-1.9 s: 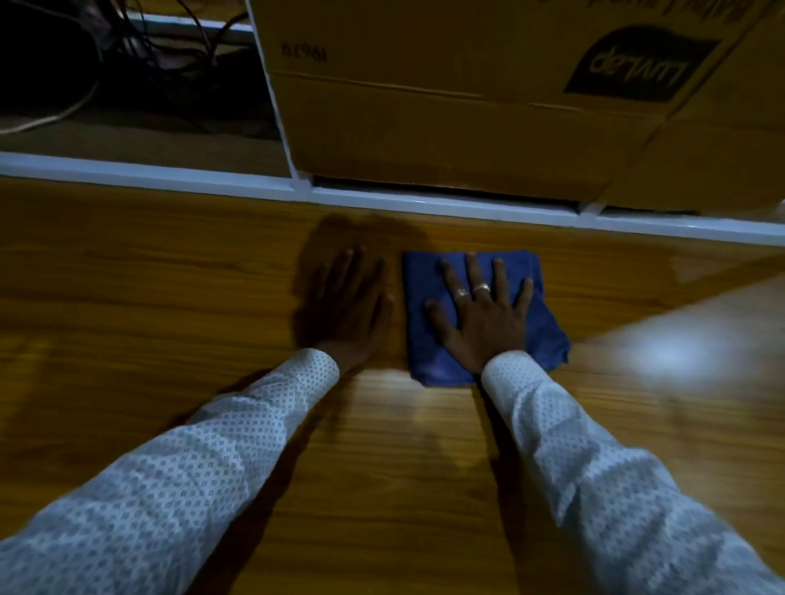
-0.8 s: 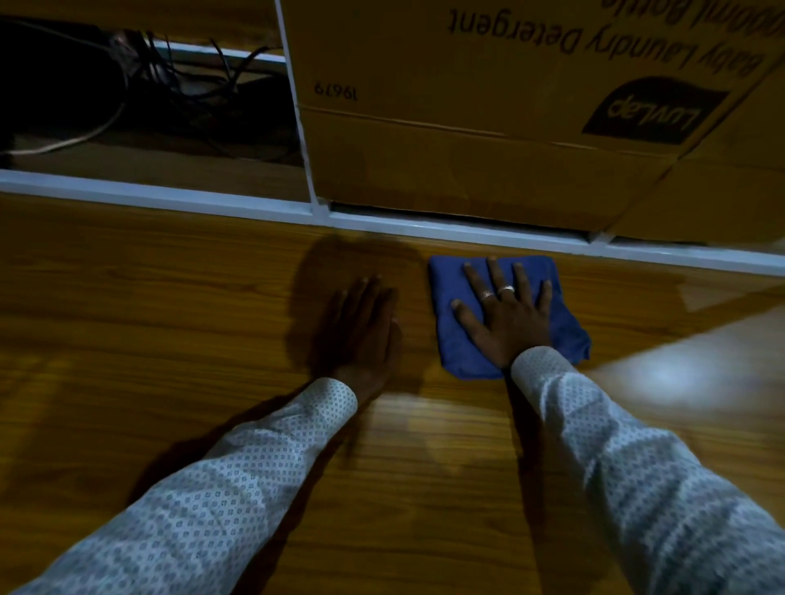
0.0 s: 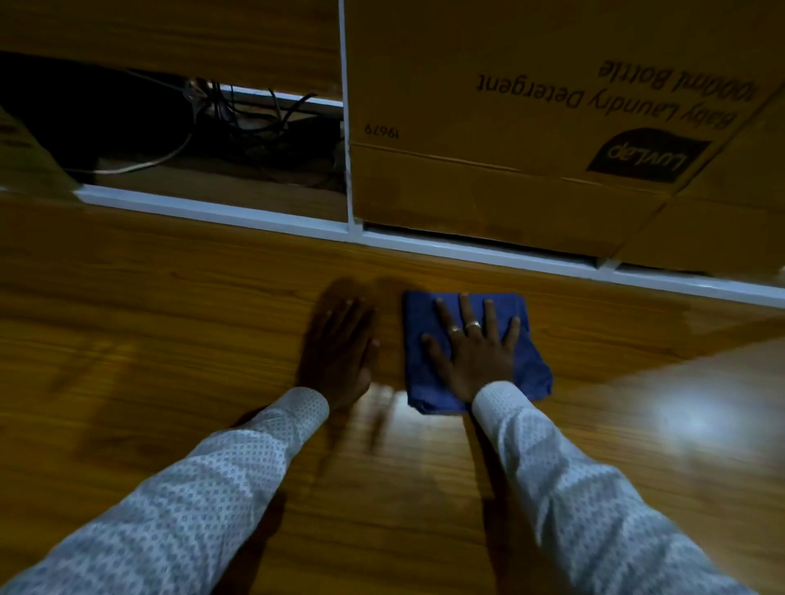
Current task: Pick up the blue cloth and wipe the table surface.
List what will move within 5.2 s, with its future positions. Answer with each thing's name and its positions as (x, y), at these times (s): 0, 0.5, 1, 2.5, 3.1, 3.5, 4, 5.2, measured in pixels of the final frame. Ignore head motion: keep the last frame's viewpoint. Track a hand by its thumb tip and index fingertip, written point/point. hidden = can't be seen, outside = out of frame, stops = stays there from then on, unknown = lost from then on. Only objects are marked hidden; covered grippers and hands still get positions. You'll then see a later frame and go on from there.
folded blue cloth: (472, 351) (468, 370) (466, 393) (478, 544) (460, 549) (444, 575) (419, 556) (367, 556)
left hand: (372, 344)/(371, 315) (366, 360)/(363, 329) (353, 396)/(345, 353) (345, 394)/(346, 351) (325, 418)/(325, 373) (268, 480)/(262, 416) (261, 476)/(261, 417) (255, 389)/(257, 358)
right hand: (427, 337)/(443, 300) (422, 358)/(438, 318) (414, 380)/(434, 338) (420, 514)/(454, 457) (401, 513)/(442, 460) (380, 541)/(422, 479) (353, 525)/(396, 463) (308, 523)/(352, 460)

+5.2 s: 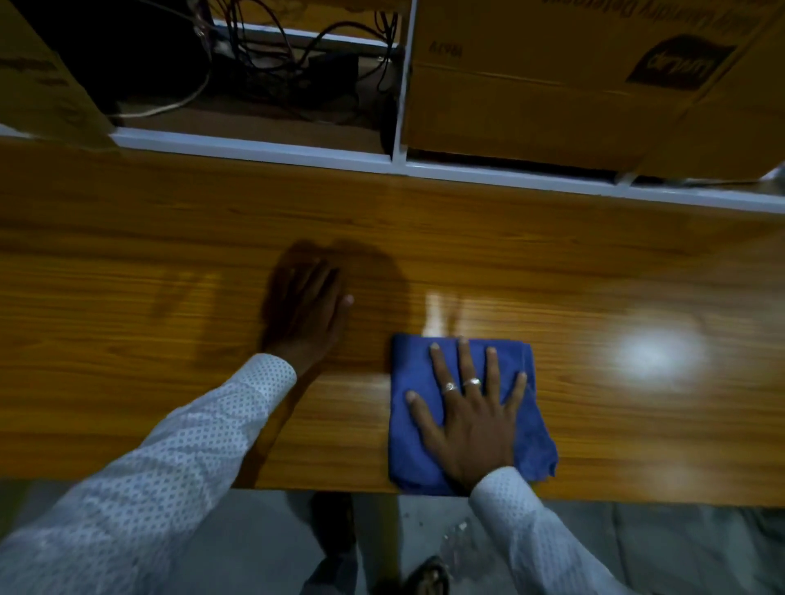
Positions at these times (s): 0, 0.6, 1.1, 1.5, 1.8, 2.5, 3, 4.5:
folded blue cloth: (467, 413) (450, 347) (435, 318) (427, 284) (457, 280) (408, 235) (407, 227) (387, 272)
left hand: (346, 298)/(336, 276) (342, 269)/(332, 240) (339, 271)/(331, 242) (339, 270)/(331, 242) (339, 271)/(331, 242) (336, 267)/(328, 246) (337, 266)/(328, 246) (273, 277)/(272, 250)
right hand: (414, 396)/(439, 347) (401, 327)/(431, 291) (386, 306)/(412, 270) (380, 272)/(406, 242) (413, 265)/(438, 236) (367, 228)/(382, 198) (366, 222)/(379, 193) (342, 266)/(359, 232)

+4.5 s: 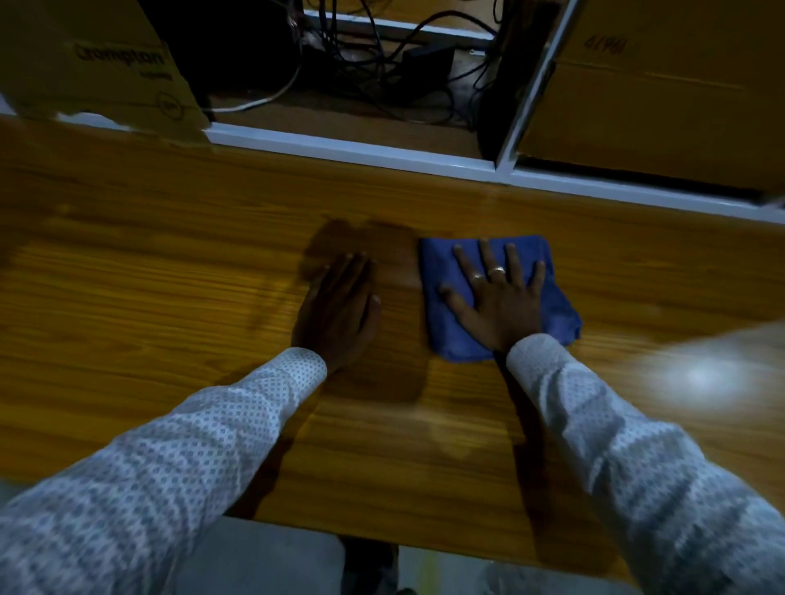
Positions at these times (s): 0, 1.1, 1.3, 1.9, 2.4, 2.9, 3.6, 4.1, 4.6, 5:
folded blue cloth: (494, 297) (511, 339) (488, 391) (508, 439) (487, 454) (471, 458) (394, 480) (381, 468) (389, 453) (374, 468)
left hand: (372, 296)/(369, 263) (372, 296)/(369, 262) (371, 297)/(370, 263) (371, 297)/(369, 264) (371, 295)/(368, 262) (371, 300)/(371, 265) (248, 383)/(242, 324) (248, 376)/(242, 323) (241, 370)/(242, 324) (239, 365)/(243, 323)
right hand: (447, 287)/(463, 249) (458, 319)/(492, 282) (431, 374)/(459, 326) (448, 414)/(480, 364) (427, 426)/(464, 375) (415, 426)/(457, 378) (329, 469)/(362, 403) (316, 459)/(348, 393) (326, 439)/(365, 381) (312, 451)/(351, 389)

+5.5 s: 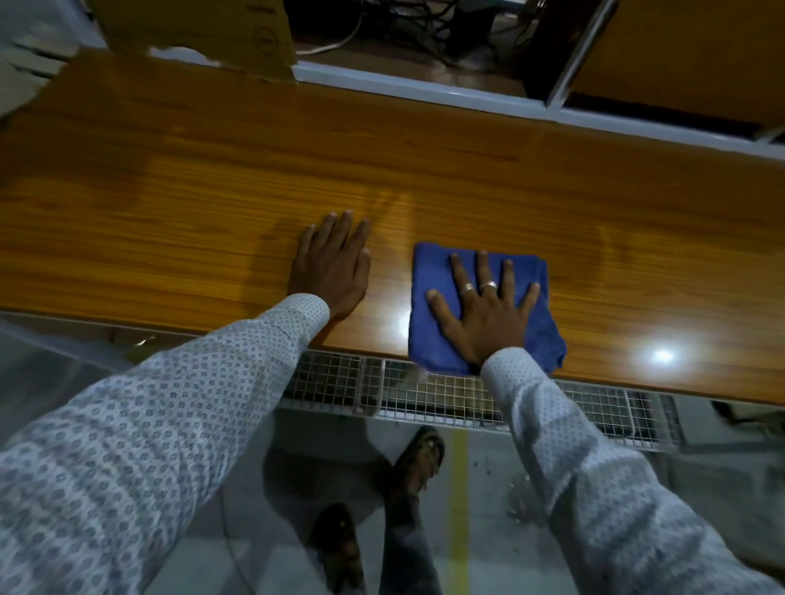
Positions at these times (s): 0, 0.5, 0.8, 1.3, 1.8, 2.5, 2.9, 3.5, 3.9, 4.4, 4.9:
folded blue cloth: (483, 309) (483, 297) (471, 317) (488, 273) (471, 238) (451, 229) (459, 213) (463, 165) (453, 152) (442, 145) (439, 140)
left hand: (363, 250)/(361, 220) (363, 249)/(361, 220) (361, 248)/(358, 221) (361, 250)/(358, 222) (361, 249)/(359, 221) (359, 250)/(357, 220) (358, 219)/(358, 205) (356, 162)/(344, 134) (352, 159)/(343, 138) stops
right hand: (433, 296)/(458, 258) (436, 280)/(465, 245) (421, 304)/(447, 265) (441, 258)/(466, 226) (424, 222)/(449, 193) (406, 219)/(423, 187) (417, 202)/(432, 173) (422, 156)/(437, 134) (414, 145)/(424, 123) (406, 134)/(418, 115) (400, 123)/(420, 108)

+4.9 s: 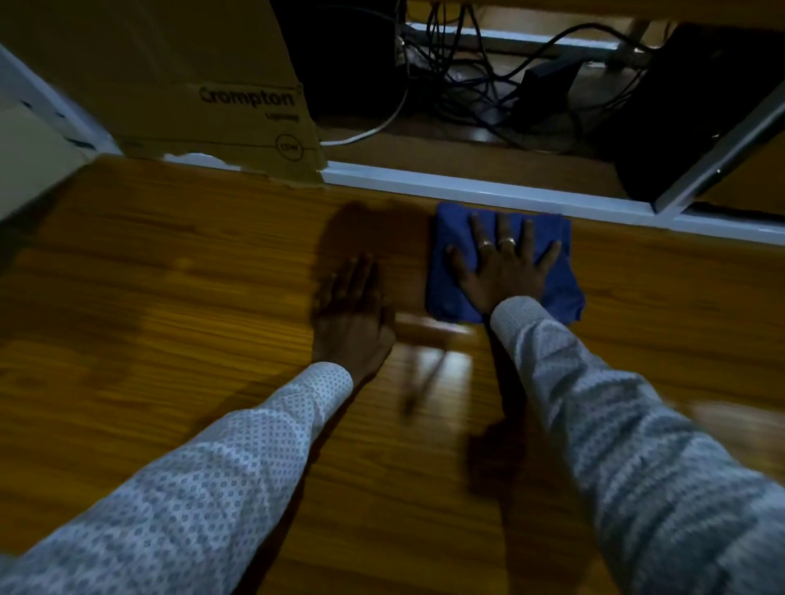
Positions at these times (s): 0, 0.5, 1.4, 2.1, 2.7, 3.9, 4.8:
folded blue cloth: (503, 265) (483, 282) (456, 306) (427, 332) (427, 394) (409, 431) (408, 452)
left hand: (386, 301)/(374, 264) (338, 286)/(330, 247) (326, 283)/(327, 250) (326, 284)/(327, 248) (327, 285)/(325, 248) (279, 410)/(284, 359) (281, 403)/(285, 353)
right hand: (452, 249)/(478, 217) (429, 268)/(455, 231) (405, 288)/(433, 250) (373, 314)/(408, 271) (374, 374)/(406, 325) (347, 412)/(388, 357) (339, 430)/(388, 373)

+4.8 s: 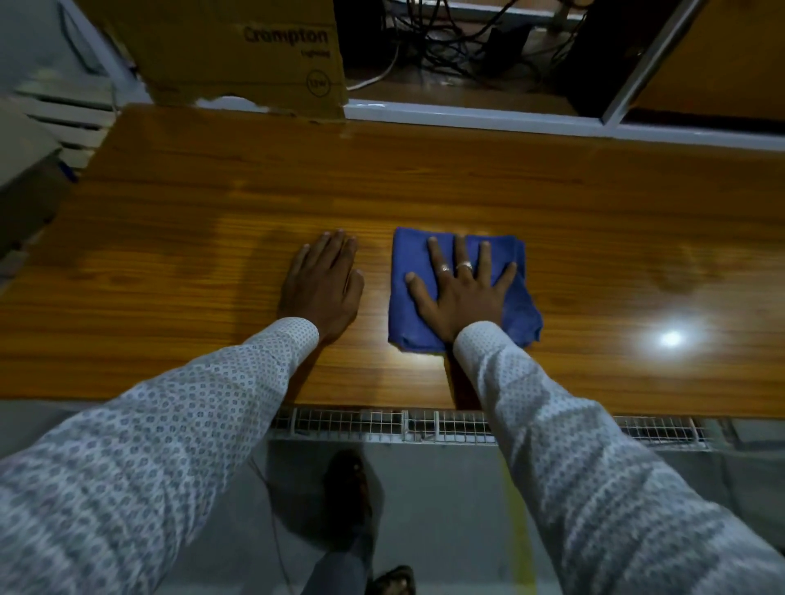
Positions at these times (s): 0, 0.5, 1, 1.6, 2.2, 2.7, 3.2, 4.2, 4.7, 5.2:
folded blue cloth: (462, 291) (464, 320) (460, 349) (469, 365) (442, 328) (416, 309) (409, 304) (376, 265) (365, 252) (377, 234)
left hand: (356, 270)/(348, 239) (358, 269)/(349, 239) (357, 270)/(348, 240) (355, 270)/(350, 241) (287, 298)/(274, 259) (264, 300)/(253, 264) (265, 300)/(253, 266) (261, 297)/(253, 271) (282, 194)/(273, 171) (288, 193)/(280, 163)
right hand: (410, 277)/(435, 240) (413, 306)/(439, 265) (407, 334)/(433, 289) (414, 350)/(439, 301) (390, 310)/(420, 268) (362, 295)/(393, 255) (356, 289)/(388, 250) (327, 252)/(359, 218) (316, 240)/(343, 205) (330, 222)/(355, 192)

